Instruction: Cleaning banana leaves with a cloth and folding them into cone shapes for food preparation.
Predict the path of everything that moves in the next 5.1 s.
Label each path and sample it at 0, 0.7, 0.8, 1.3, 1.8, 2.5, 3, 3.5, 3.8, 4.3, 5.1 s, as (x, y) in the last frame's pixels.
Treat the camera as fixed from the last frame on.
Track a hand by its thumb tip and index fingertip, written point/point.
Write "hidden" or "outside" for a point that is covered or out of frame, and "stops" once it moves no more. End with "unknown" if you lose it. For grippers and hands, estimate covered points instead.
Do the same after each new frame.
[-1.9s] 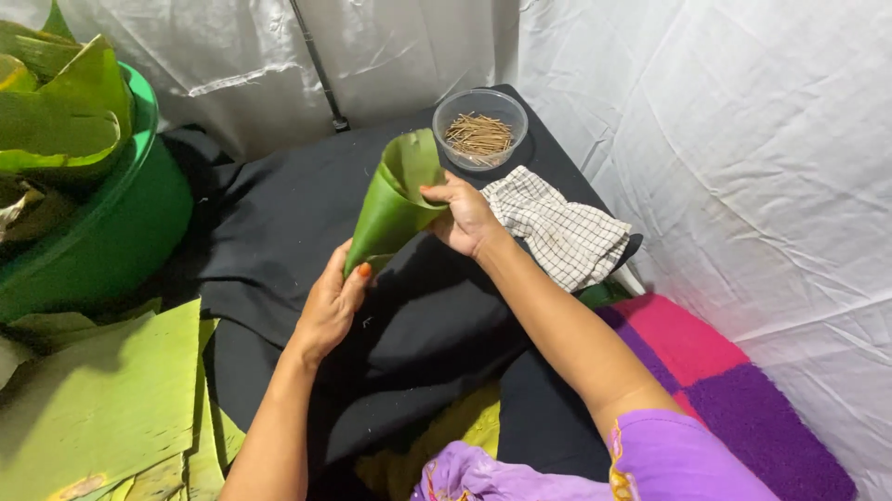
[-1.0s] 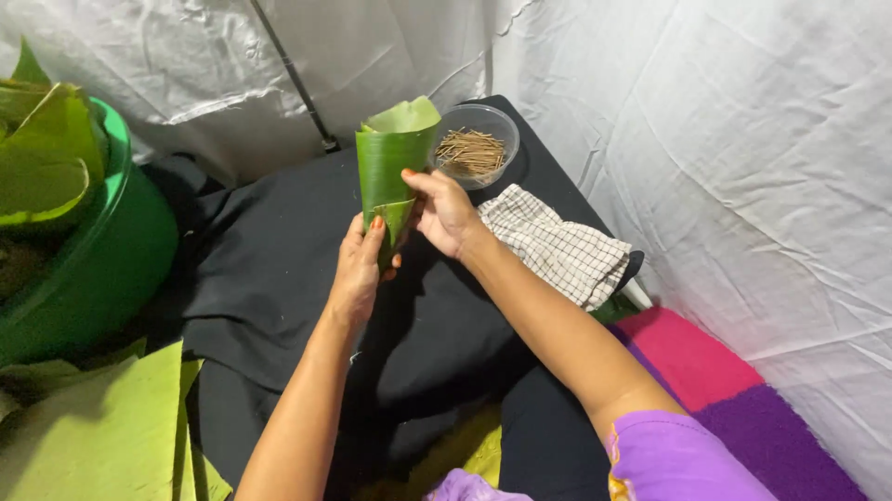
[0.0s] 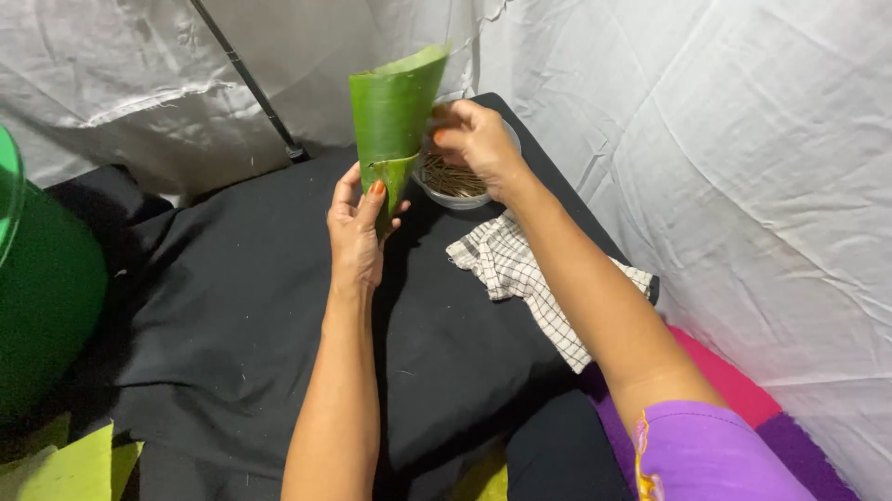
banana leaf cone: (392, 128) (375, 136) (371, 135) (371, 133) (363, 131) (363, 135) (381, 136) (384, 142) (388, 141) (364, 137) (356, 136)
small wooden pin: hidden hidden hidden hidden hidden (383, 182) hidden hidden hidden hidden (363, 199)
left hand: (379, 183)/(365, 164) (371, 187)/(356, 172) (368, 186)/(354, 173) (368, 186)/(355, 173) (366, 189)/(352, 171) (359, 190)/(350, 185) (362, 188)/(350, 182) (366, 192)/(358, 196) (367, 192)/(365, 198) (349, 188)/(365, 206) (342, 183)/(323, 155)
right hand: (431, 137)/(429, 114) (443, 173)/(445, 163) (439, 163)/(438, 158) (455, 141)/(454, 132) (467, 140)/(459, 120) (391, 193)/(387, 179) (386, 203)/(393, 204) (382, 207)/(388, 208) (380, 201)/(386, 204) (374, 202)/(374, 202) (368, 204)/(369, 199)

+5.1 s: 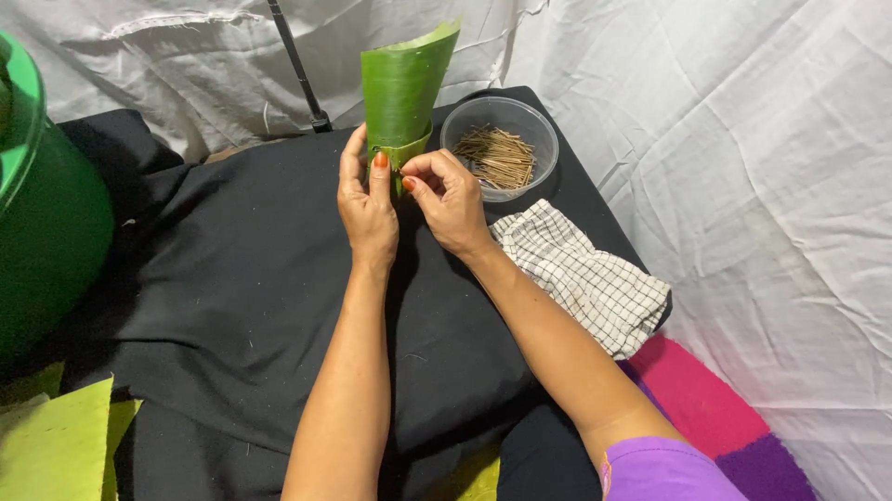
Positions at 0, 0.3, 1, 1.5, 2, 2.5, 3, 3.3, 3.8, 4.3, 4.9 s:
banana leaf cone: (403, 104) (408, 103) (388, 98) (404, 104) (429, 102) (426, 106) (415, 117) (424, 120) (411, 112) (395, 108) (401, 110)
small wooden pin: (399, 171) (402, 168) (403, 163) (412, 158) (411, 162) (409, 165) (408, 169) (412, 165) (418, 160) stops
left hand: (382, 151)/(366, 119) (390, 154)/(372, 125) (371, 149)/(347, 120) (396, 155)/(370, 127) (406, 158)/(407, 147) (400, 157)/(399, 158) (392, 154)/(392, 167) (406, 158)/(406, 169) (390, 149)/(393, 160) (383, 153)/(377, 153) (398, 164)/(391, 165)
right hand: (403, 176)/(405, 172) (407, 172)/(407, 168) (410, 175)/(410, 168) (416, 169)/(419, 162) (420, 164)/(422, 163) (416, 163)/(420, 165) (411, 167)/(415, 167) (407, 167)/(414, 166) (444, 139)/(444, 147) (418, 159)/(423, 153) (421, 155)/(426, 154)

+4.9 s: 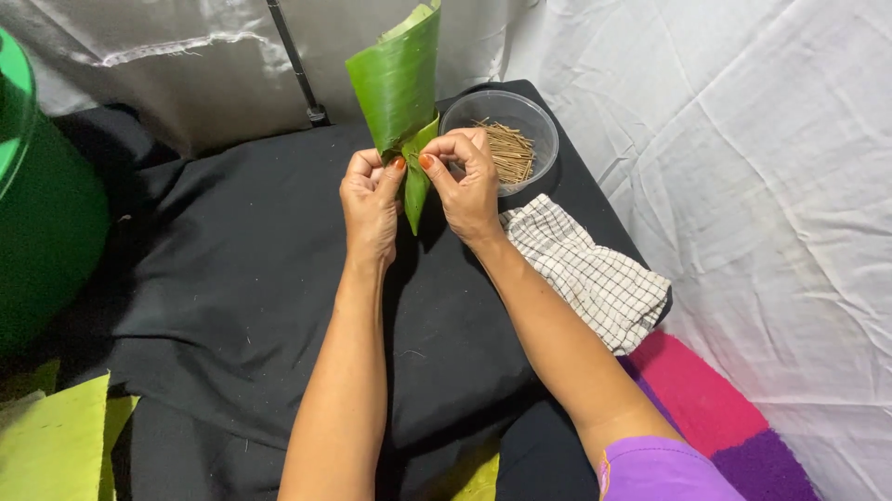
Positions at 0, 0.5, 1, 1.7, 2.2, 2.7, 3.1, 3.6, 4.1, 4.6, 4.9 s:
banana leaf cone: (400, 109) (379, 108) (334, 137) (331, 128) (331, 109) (329, 156) (307, 212) (316, 295) (312, 331) (275, 361) (281, 356)
small wooden pin: (414, 154) (405, 156) (382, 173) (384, 169) hidden hidden hidden hidden hidden hidden hidden
left hand: (398, 163)/(390, 164) (391, 154)/(368, 135) (338, 145)/(342, 129) (340, 143)/(337, 127) (355, 115)/(300, 131) (374, 160)/(282, 137) (302, 242)/(223, 197) (274, 284)/(262, 266) (292, 313)/(278, 327) (313, 375)/(302, 357) (350, 380)/(325, 354)
right hand: (420, 154)/(425, 153) (409, 172)/(426, 119) (400, 177)/(394, 130) (380, 209)/(393, 137) (387, 198)/(389, 152) (380, 260)/(407, 184) (380, 322)/(371, 272) (381, 333)/(355, 321) (362, 397)/(349, 318) (354, 398)/(322, 322) (368, 391)/(330, 324)

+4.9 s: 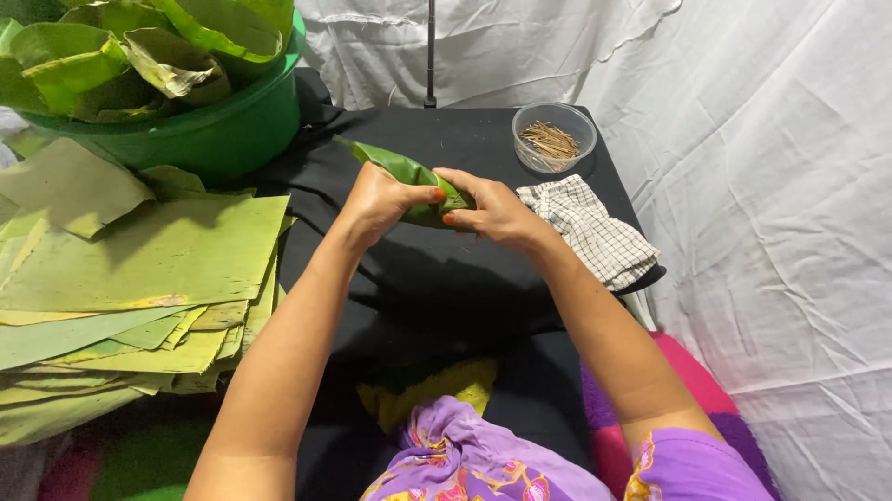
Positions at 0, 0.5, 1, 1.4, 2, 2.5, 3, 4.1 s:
banana leaf cone: (408, 178) (410, 176) (408, 167) (403, 161) (401, 164) (411, 176) (403, 177) (486, 131)
left hand: (447, 196)/(433, 185) (448, 184)/(428, 175) (436, 172)/(416, 160) (428, 158)/(404, 151) (437, 164)/(408, 155) (429, 170)/(410, 169) (442, 176)/(416, 169) (489, 171)/(493, 170)
right hand: (449, 221)/(436, 176) (454, 177)/(456, 170) (511, 122)/(508, 127) (453, 178)/(449, 172) (459, 172)/(453, 172) (453, 187)/(451, 180) (456, 185)/(457, 178) (456, 223)/(464, 216)

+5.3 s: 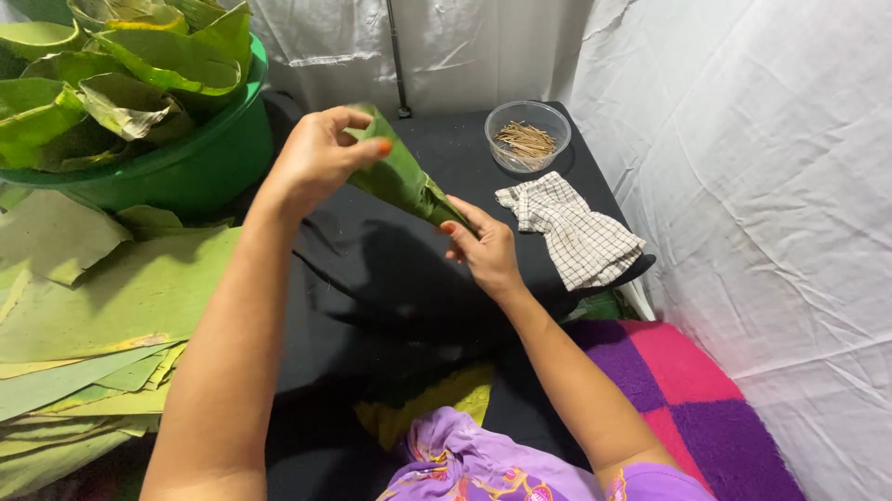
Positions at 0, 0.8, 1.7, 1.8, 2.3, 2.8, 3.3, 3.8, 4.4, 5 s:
banana leaf cone: (397, 174) (397, 154) (458, 224) (446, 214) (436, 234) (403, 252) (386, 268) (430, 215) (391, 191) (378, 227)
left hand: (388, 150)/(381, 130) (462, 215)/(418, 177) (415, 247)/(420, 205) (399, 242)/(403, 198) (391, 250)/(394, 214) (399, 228)/(385, 202) (401, 230)/(383, 200) (419, 281)/(409, 233) (344, 239)/(335, 184) (349, 251)/(338, 217)
right hand: (444, 224)/(446, 197) (426, 237)/(436, 213) (467, 177)/(455, 157) (467, 185)/(455, 143) (469, 201)/(454, 174) (440, 238)/(435, 190) (399, 265)/(388, 211) (463, 183)/(455, 167) (450, 184)/(425, 177) (400, 247)/(411, 239)

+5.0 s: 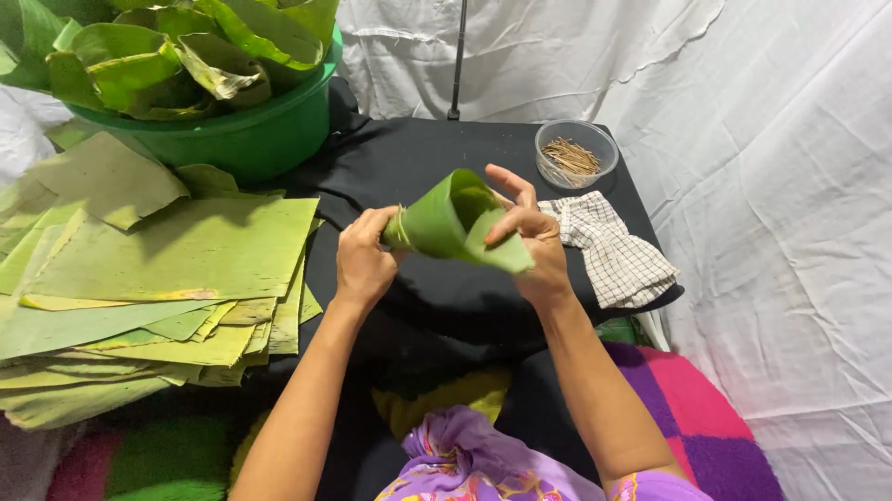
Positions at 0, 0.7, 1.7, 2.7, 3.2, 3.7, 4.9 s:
banana leaf cone: (453, 223) (396, 252) (383, 120) (363, 3) outside (270, 30) (270, 30)
left hand: (407, 241)/(406, 207) (373, 193)/(332, 163) (284, 155)/(268, 136) (309, 34)/(325, 44) (276, 33)/(312, 61) (275, 96)/(297, 90) (105, 294)/(69, 309)
right hand: (476, 245)/(488, 239) (457, 268)/(448, 210) (461, 126)/(446, 115) (446, 7)/(429, 2) outside/(383, 14) (356, 66)/(353, 58) (279, 274)/(244, 278)

